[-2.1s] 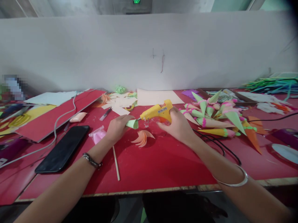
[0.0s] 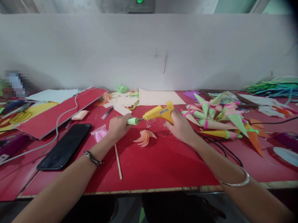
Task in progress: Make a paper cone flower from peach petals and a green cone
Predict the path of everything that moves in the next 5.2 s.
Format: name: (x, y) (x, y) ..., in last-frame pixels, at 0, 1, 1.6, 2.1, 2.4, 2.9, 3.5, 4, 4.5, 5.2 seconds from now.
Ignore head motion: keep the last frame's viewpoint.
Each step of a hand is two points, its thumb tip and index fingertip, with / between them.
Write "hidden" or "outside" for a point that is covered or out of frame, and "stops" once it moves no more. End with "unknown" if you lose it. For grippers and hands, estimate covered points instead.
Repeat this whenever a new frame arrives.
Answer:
yellow hot glue gun: (161, 112) (168, 111) stops
green paper cone: (132, 121) (133, 127) (129, 114) (131, 116) (133, 122) (131, 120) stops
peach paper petals: (145, 138) (145, 138) (143, 137) (145, 138) (145, 136) (149, 139) (148, 138) (144, 130) (144, 130) (146, 134)
left hand: (131, 122)/(129, 123) (142, 127)/(135, 128) (130, 118)/(130, 117) (131, 120)/(130, 120) (131, 125)/(131, 122) (148, 132)/(153, 118) (154, 151)/(156, 142) (154, 138)/(149, 131) (153, 135)/(148, 129) (150, 138)/(151, 129)
right hand: (168, 121)/(166, 118) (173, 111)/(180, 105) (147, 132)/(142, 131) (147, 132)/(144, 132) (150, 129)/(148, 130) (152, 131)/(150, 131) (153, 130)/(150, 132) (155, 129)/(150, 124) (145, 140)/(143, 125) (143, 140)/(141, 133)

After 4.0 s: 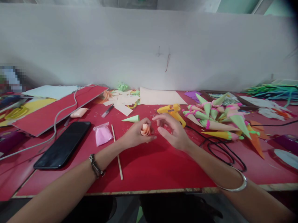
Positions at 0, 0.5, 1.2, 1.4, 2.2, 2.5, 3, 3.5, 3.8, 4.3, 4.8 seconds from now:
peach paper petals: (146, 129) (146, 130) (148, 134) (148, 135) (152, 132) (155, 127) (156, 129) stops
left hand: (156, 138)/(151, 130) (155, 134)/(150, 129) (152, 138)/(153, 128) (154, 141)/(157, 119) (154, 144)/(159, 123) (154, 128)/(155, 124) (155, 126)/(151, 128) (156, 125)/(152, 128) (155, 125)/(151, 128) (155, 126)/(150, 131) (141, 120)/(139, 116)
right hand: (157, 129)/(152, 123) (147, 140)/(145, 125) (146, 140)/(143, 132) (145, 142)/(143, 135) (150, 135)/(150, 133) (153, 130)/(153, 127) (150, 134)/(148, 126) (149, 134)/(149, 128) (149, 136)/(149, 129) (149, 135)/(148, 128) (150, 134)/(151, 130)

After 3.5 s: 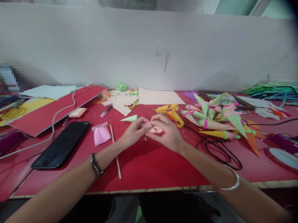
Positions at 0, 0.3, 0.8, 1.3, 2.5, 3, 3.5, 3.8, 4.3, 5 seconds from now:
green paper cone: (131, 118) (131, 118) (131, 118) (131, 118) (148, 123) stops
peach paper petals: (155, 129) (154, 130) (155, 130) (154, 129) (159, 121) (159, 119) (158, 119) (157, 121) stops
left hand: (154, 125)/(150, 127) (153, 124)/(149, 127) (153, 126)/(148, 130) (140, 120)/(138, 116) (146, 128)/(144, 126) (148, 129)/(146, 126) (148, 129)/(146, 126) (147, 128)/(146, 126) (147, 128)/(145, 126) (146, 127)/(144, 124)
right hand: (147, 134)/(147, 127) (147, 136)/(147, 128) (148, 135)/(146, 127) (148, 133)/(149, 129) (156, 120)/(156, 119) (158, 120)/(157, 115) (158, 120)/(157, 115) (156, 122)/(155, 117) (156, 124)/(155, 122) (156, 123)/(155, 122)

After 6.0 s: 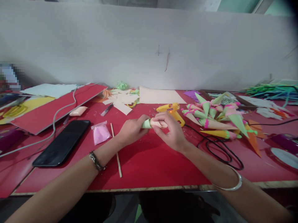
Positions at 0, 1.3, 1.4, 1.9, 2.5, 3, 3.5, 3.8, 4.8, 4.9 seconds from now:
green paper cone: (146, 124) (146, 125) (146, 126) (145, 135) (148, 126) (148, 125) (147, 126) (147, 126) (143, 125) (144, 126)
peach paper petals: (157, 124) (154, 124) (155, 124) (150, 130) (156, 117) (155, 117) (155, 117) (154, 116) (150, 119) (150, 119)
left hand: (146, 128)/(147, 123) (148, 128)/(149, 124) (149, 129)/(151, 126) (157, 138)/(153, 138) (155, 131)/(149, 137) (153, 130)/(151, 133) (151, 131)/(148, 133) (151, 130)/(149, 133) (152, 128)/(154, 127) (152, 129)/(154, 128)
right hand: (155, 126)/(153, 122) (152, 128)/(147, 118) (152, 129)/(146, 118) (144, 139)/(143, 116) (154, 124)/(157, 107) (157, 121)/(155, 122) (155, 123)/(157, 125) (156, 123)/(156, 124) (154, 126)/(149, 126) (154, 126)/(148, 126)

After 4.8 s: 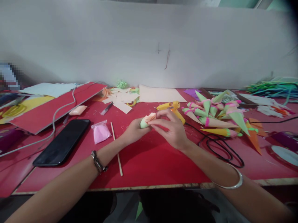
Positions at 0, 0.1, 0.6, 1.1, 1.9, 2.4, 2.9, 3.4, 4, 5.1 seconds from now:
green paper cone: (143, 124) (144, 125) (142, 130) (149, 128) (147, 128) (148, 129) (147, 132) (146, 134) (149, 130) (148, 132)
peach paper petals: (150, 118) (151, 118) (146, 125) (156, 124) (153, 121) (153, 123) (154, 127) (153, 128) (157, 126) (152, 125)
left hand: (152, 127)/(154, 126) (152, 128)/(154, 127) (155, 132)/(146, 130) (157, 134)/(154, 133) (156, 140)/(148, 137) (155, 136)/(151, 137) (158, 138)/(160, 133) (156, 142)/(153, 142) (156, 137)/(158, 133) (157, 140)/(151, 140)
right hand: (154, 125)/(149, 124) (154, 125)/(149, 125) (148, 134)/(148, 112) (147, 132)/(149, 124) (154, 125)/(147, 116) (148, 132)/(150, 123) (146, 134)/(144, 130) (146, 136)/(145, 131) (148, 136)/(147, 126) (148, 135)/(144, 129)

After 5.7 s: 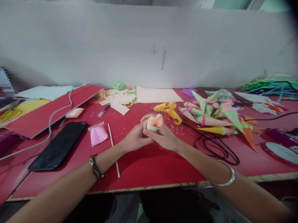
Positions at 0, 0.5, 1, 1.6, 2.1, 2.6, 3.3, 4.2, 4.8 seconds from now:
green paper cone: (151, 127) (151, 127) (156, 125) (152, 134) (152, 133) (151, 134) (145, 133) stops
peach paper petals: (156, 121) (157, 121) (156, 117) (144, 132) (143, 132) (143, 132) hidden hidden hidden
pink clay packet: (98, 134) (98, 134) (98, 134) (98, 134) (98, 134) (98, 134) (122, 129) (130, 138) (125, 124)
left hand: (155, 138)/(156, 132) (155, 136)/(160, 128) (153, 133)/(152, 135) (114, 124)/(113, 123) (82, 132)/(74, 119) (100, 126)/(92, 121) (121, 136)/(123, 110) (132, 143)/(135, 128) (131, 128)/(124, 112)
right hand: (143, 132)/(144, 132) (146, 130)/(144, 128) (149, 126)/(146, 119) (148, 139)/(143, 124) (148, 138)/(143, 126) (147, 139)/(142, 125) (134, 130)/(128, 118) (132, 143)/(129, 140) (138, 129)/(135, 123)

